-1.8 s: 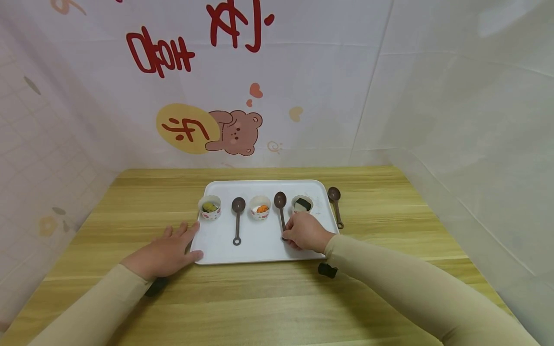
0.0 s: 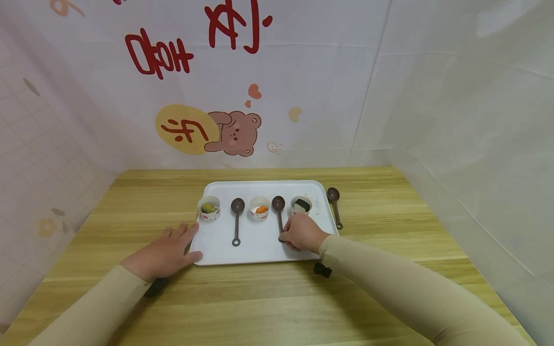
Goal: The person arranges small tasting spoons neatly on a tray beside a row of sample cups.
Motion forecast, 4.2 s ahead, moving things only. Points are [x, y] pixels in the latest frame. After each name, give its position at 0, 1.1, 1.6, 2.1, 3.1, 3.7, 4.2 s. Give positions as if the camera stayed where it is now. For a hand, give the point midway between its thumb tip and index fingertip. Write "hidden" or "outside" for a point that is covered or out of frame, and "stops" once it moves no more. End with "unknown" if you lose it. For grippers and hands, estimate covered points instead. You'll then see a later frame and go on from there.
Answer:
right hand: [283, 243] [283, 243] [283, 243] [284, 243] [291, 221] [301, 212] [306, 207]

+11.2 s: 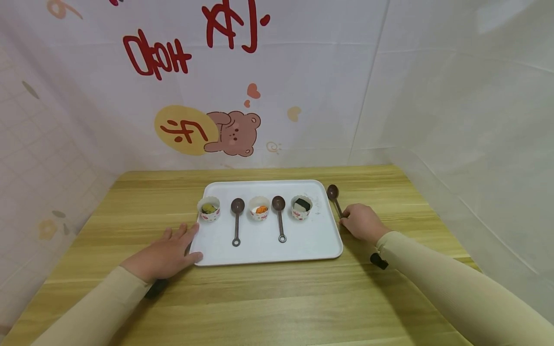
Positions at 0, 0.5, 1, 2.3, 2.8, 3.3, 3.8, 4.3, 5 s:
small brown spoon: [337, 204] [337, 201] [336, 199] [325, 206] [323, 209] [322, 212] stops
right hand: [343, 222] [344, 220] [342, 220] [334, 229] [332, 233] [330, 235] stops

